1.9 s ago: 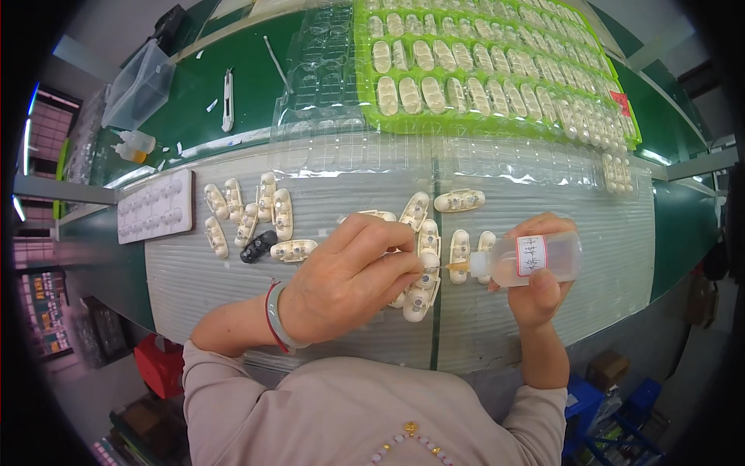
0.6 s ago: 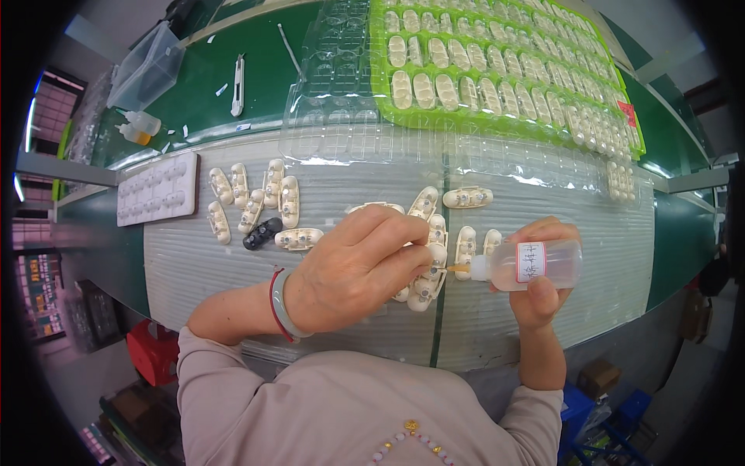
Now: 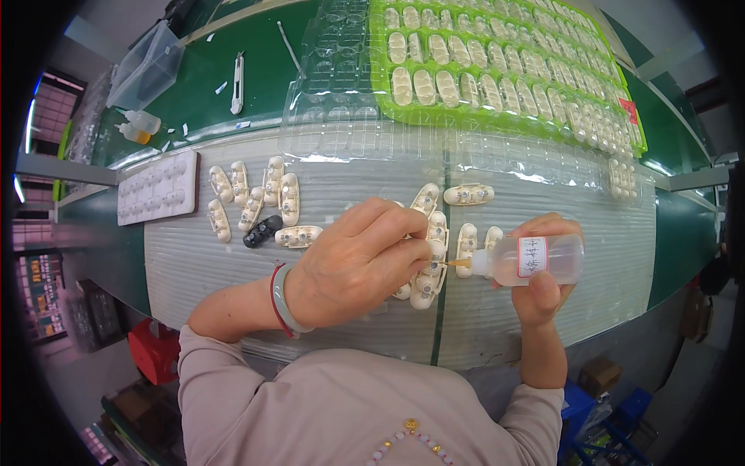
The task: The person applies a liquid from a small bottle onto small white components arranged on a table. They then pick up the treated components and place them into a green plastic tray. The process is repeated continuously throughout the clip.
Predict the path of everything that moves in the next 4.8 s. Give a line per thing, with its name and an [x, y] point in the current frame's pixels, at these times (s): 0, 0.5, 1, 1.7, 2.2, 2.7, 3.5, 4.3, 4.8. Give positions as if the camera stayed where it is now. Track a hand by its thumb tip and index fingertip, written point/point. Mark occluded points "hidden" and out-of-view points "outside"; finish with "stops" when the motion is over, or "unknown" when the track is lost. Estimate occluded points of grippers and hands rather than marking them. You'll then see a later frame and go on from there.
clear squeeze bottle with label and orange nozzle: [531, 260] [528, 266] [521, 267] [519, 271] [539, 258] [547, 236] [554, 235] [551, 256] [539, 250]
white oval plastic component: [427, 278] [424, 272] [425, 272] [422, 265] [417, 261] [249, 154] hidden [258, 162] [258, 162]
white oval plastic component: hidden hidden hidden hidden hidden hidden [571, 122] [433, 275] [427, 282]
left hand: [410, 260]/[422, 252] [410, 254]/[413, 242] [404, 254]/[416, 244] [398, 249]/[410, 237] [394, 237]/[404, 228] [238, 146]/[238, 140] [564, 112]/[563, 107] [414, 259]/[424, 247] [413, 268]/[432, 257]
right hand: [535, 272]/[538, 228] [529, 283]/[530, 230] [525, 278]/[524, 235] [524, 283]/[523, 237] [554, 268]/[537, 226] [580, 233]/[548, 212] [569, 240]/[552, 209] [570, 263]/[545, 221] [550, 259]/[537, 220]

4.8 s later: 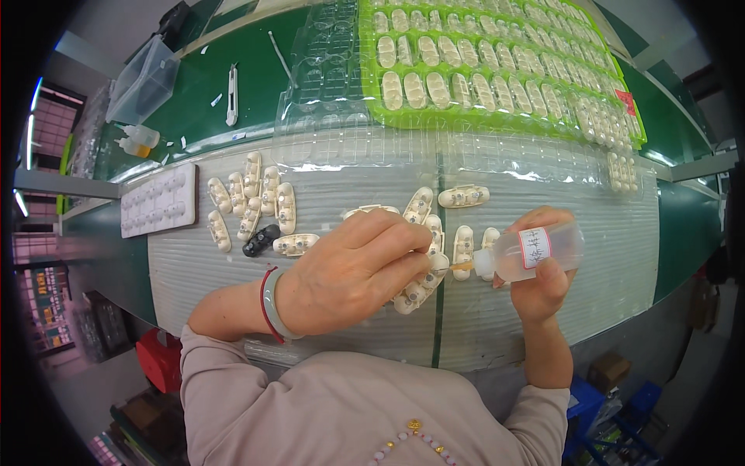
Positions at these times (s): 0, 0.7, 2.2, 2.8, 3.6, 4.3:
clear squeeze bottle with label and orange nozzle: [534, 250] [533, 249] [531, 251] [524, 256] [526, 257] [521, 261]
white oval plastic component: [420, 287] [417, 282] [423, 273] [421, 267] [417, 264] [412, 269]
left hand: [406, 273]/[424, 262] [400, 267]/[417, 256] [401, 256]/[414, 248] [400, 249]/[411, 242] stops
right hand: [544, 260]/[531, 219] [543, 258]/[532, 218] [540, 261]/[529, 219] [529, 266]/[524, 223] [529, 269]/[524, 226] [524, 275]/[520, 228]

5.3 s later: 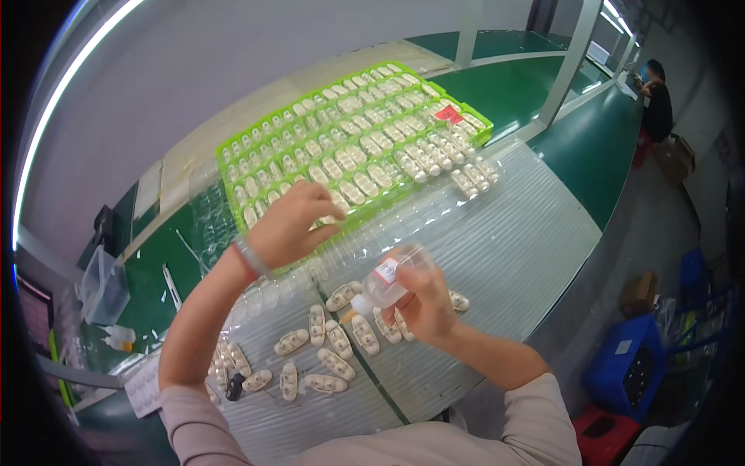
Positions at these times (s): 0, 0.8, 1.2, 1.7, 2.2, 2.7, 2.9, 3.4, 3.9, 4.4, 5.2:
clear squeeze bottle with label and orange nozzle: [392, 278] [404, 272] [416, 286] [408, 284] [407, 286] [398, 299] [401, 301] [408, 291] [394, 303] [395, 304] [392, 314]
white oval plastic component: [412, 167] [409, 159] [306, 356] [306, 368] [312, 366] [315, 362] [316, 362] [314, 371] [314, 360] stops
left hand: [332, 239]/[337, 228] [406, 154]/[404, 150] [321, 336]/[320, 326] [328, 345]/[321, 341] [328, 348]/[323, 340] [322, 355]/[322, 348] [321, 355]/[320, 348] [327, 351]/[318, 350] [318, 352]/[315, 345] unknown
right hand: [408, 268]/[391, 254] [421, 261]/[401, 250] [429, 282]/[405, 263] [415, 282]/[405, 267] [418, 278]/[403, 267] [402, 301]/[392, 279] [400, 305]/[394, 279] [413, 288]/[406, 270] [398, 302]/[389, 282] [394, 306]/[391, 284] [392, 317]/[386, 291]

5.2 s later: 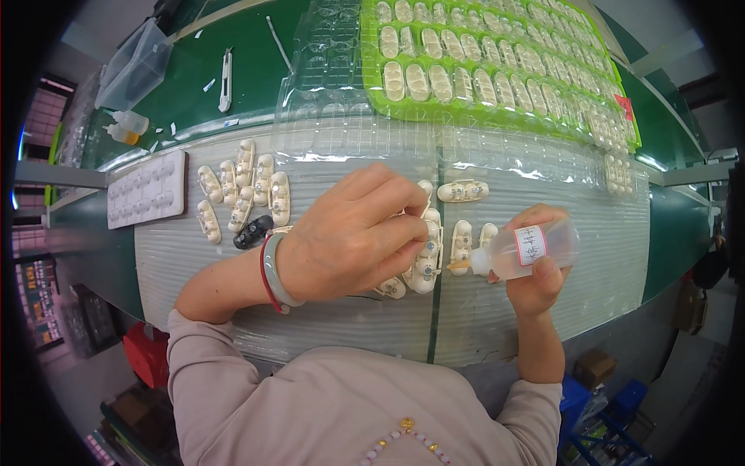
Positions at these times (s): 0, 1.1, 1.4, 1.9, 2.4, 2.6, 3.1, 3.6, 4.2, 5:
clear squeeze bottle with label and orange nozzle: [529, 249] [520, 251] [521, 250] [545, 232] [554, 232] [535, 229] [552, 224] [570, 226] [544, 243] [536, 244]
white oval plastic component: [425, 262] [416, 260] [418, 260] [291, 226] [260, 261] stops
white oval plastic component: hidden hidden hidden hidden hidden hidden [584, 125] [595, 112] [429, 278] [426, 275]
left hand: [402, 240]/[418, 235] [401, 233]/[413, 228] [404, 233]/[416, 228] [275, 212]/[277, 201] [242, 255]/[247, 245] [299, 180]/[315, 162] [582, 114]/[581, 109] [590, 93]/[595, 87] [401, 265]/[424, 257] [393, 269]/[422, 252]
right hand: [539, 258]/[527, 218] [527, 262]/[519, 220] [528, 261]/[522, 220] [572, 231]/[545, 204] [577, 229]/[550, 206] [549, 225]/[533, 199] [555, 229]/[548, 203] [580, 230]/[570, 203] [558, 253]/[542, 211] [546, 253]/[536, 215]

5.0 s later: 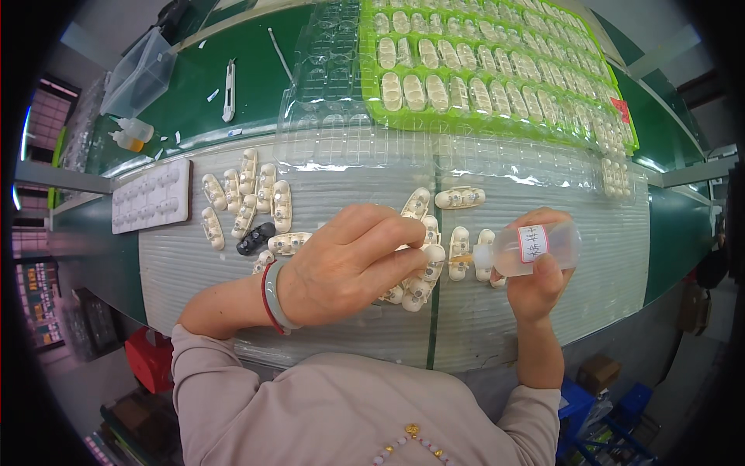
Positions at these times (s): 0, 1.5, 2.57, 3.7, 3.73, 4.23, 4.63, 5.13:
clear squeeze bottle with label and orange nozzle: [531, 248] [523, 253] [517, 260] [514, 259] [515, 259] [531, 237] [538, 226] [551, 229]
white oval plastic component: [423, 280] [420, 282] [416, 270] [410, 267] [410, 267] [407, 248] [180, 177] [196, 247]
left hand: [391, 274]/[418, 257] [394, 275]/[414, 260] [391, 254]/[403, 246] [381, 250]/[395, 241] [381, 249]/[396, 242] [369, 222]/[375, 211] [176, 176]/[173, 172] [182, 244]/[180, 233]
right hand: [540, 256]/[531, 220] [531, 261]/[523, 222] [521, 272]/[516, 229] [519, 269]/[513, 228] [520, 268]/[514, 227] [550, 237]/[528, 215] [566, 219]/[540, 200] [572, 225]/[548, 203]

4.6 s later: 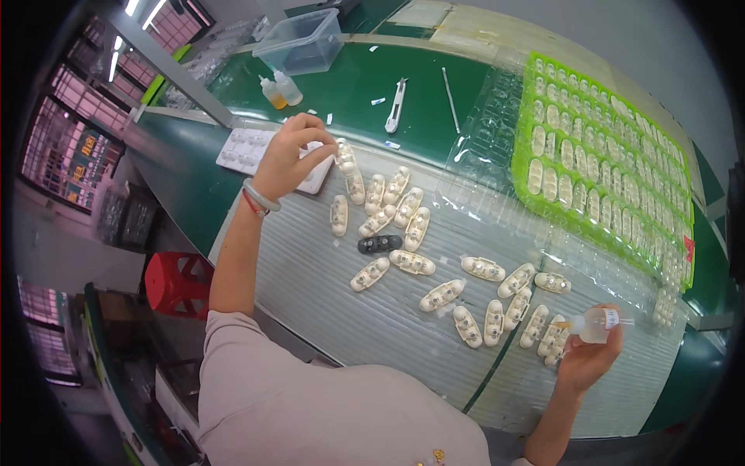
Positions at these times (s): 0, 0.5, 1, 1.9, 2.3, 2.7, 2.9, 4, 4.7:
clear squeeze bottle with label and orange nozzle: [600, 324] [608, 328] [632, 340] [637, 344] [636, 343] [636, 352] [615, 347] [584, 337] [578, 340]
white oval plastic component: [345, 156] [317, 220] stops
white oval plastic component: hidden hidden [676, 273] [676, 273] [678, 262] [615, 291] [515, 336] [505, 331] [504, 333]
left hand: [332, 152]/[329, 146] [298, 210]/[302, 200] [568, 236]/[579, 227] [661, 251]/[662, 248] [672, 245]/[672, 241] [590, 265]/[606, 264] [501, 316]/[520, 314] [491, 319]/[512, 312] [490, 321]/[511, 315]
right hand: [622, 324]/[608, 304] [624, 330]/[613, 308] [646, 345]/[641, 319] [650, 349]/[641, 319] [649, 350]/[642, 322] [653, 362]/[642, 327] [631, 357]/[621, 322] [590, 343]/[592, 314] [577, 346]/[583, 319]

